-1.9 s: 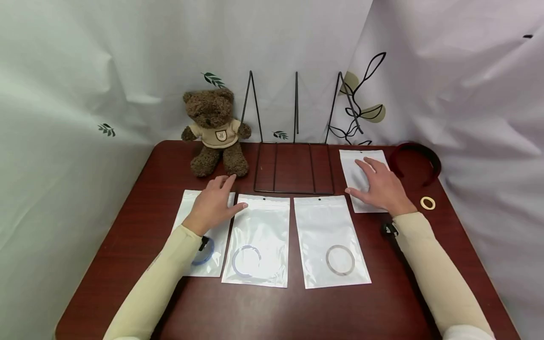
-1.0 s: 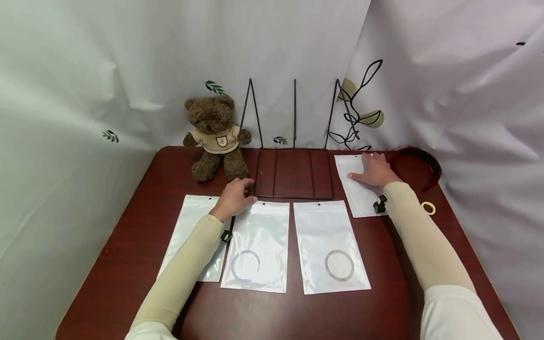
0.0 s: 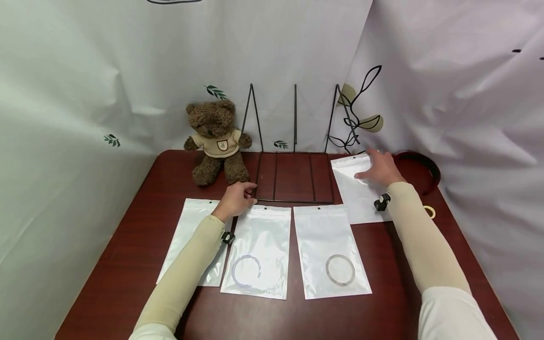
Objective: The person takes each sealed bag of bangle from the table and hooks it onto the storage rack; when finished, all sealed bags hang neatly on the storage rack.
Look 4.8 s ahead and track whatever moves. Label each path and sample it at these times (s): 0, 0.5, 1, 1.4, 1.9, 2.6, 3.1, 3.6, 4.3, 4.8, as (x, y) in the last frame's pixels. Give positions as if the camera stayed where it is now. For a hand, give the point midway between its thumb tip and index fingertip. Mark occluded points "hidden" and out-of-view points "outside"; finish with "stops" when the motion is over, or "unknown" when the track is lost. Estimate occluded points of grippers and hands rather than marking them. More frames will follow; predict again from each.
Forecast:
sealed bag with white bangle: (360, 190) (367, 183) (372, 180) (376, 173) (364, 183) (351, 169) (344, 156) (337, 137) (334, 122) (335, 121)
right hand: (360, 162) (369, 150) (380, 146) (391, 146) (380, 154) (368, 141) (359, 125) (351, 105) (345, 88) (360, 89)

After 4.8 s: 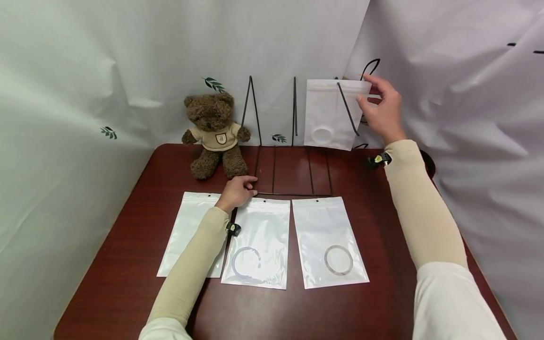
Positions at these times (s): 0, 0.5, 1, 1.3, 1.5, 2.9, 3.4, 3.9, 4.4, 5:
sealed bag with brown bangle: (328, 241) (328, 241) (328, 241) (328, 241) (328, 241) (333, 230) (337, 211) (349, 185) (350, 172) (343, 155)
right hand: (360, 83) (369, 118) (344, 165) (331, 190) (327, 201) (339, 194) (354, 189) (370, 169) (376, 148) (365, 128)

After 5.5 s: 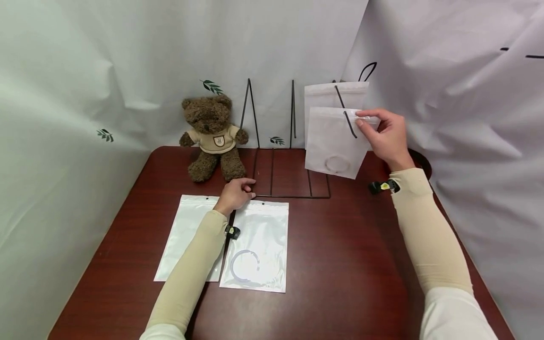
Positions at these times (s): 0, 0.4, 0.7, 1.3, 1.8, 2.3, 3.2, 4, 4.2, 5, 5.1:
sealed bag with brown bangle: (338, 143) (333, 132) (332, 127) stops
left hand: (251, 189) (251, 188) (251, 188) (251, 188) (251, 188) (251, 188) (251, 187) (240, 206) (241, 212) (245, 207) (248, 206)
right hand: (357, 116) (351, 104) (348, 99) (353, 97) (365, 117) (339, 160) (323, 188) (324, 189) unknown

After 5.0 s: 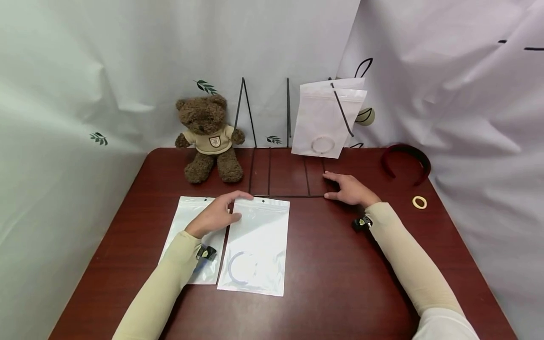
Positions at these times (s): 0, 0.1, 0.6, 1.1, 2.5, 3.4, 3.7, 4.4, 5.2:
sealed bag with lavender bangle: (256, 246) (256, 244) (261, 230) (266, 214) (291, 165) (291, 140) (290, 134) (292, 130) (292, 130)
left hand: (242, 208) (245, 207) (248, 193) (249, 178) (273, 138) (272, 113) (272, 106) (266, 104) (235, 144)

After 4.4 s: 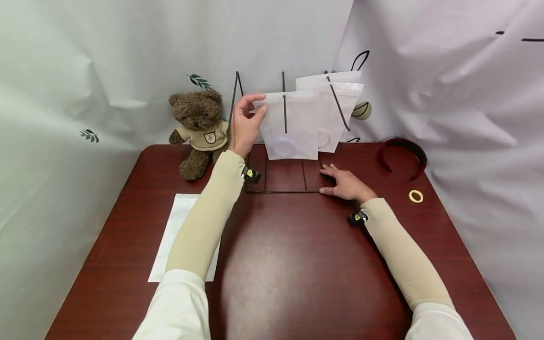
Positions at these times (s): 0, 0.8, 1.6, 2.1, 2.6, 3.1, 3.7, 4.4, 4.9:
sealed bag with blue bangle: (185, 237) (185, 237) (185, 237) (188, 237) (191, 238) (195, 230) (207, 225) (219, 207) (228, 183)
left hand: (261, 99) (230, 141) (186, 183) (186, 204) (184, 205) (191, 193) (200, 183) (202, 169) (209, 155)

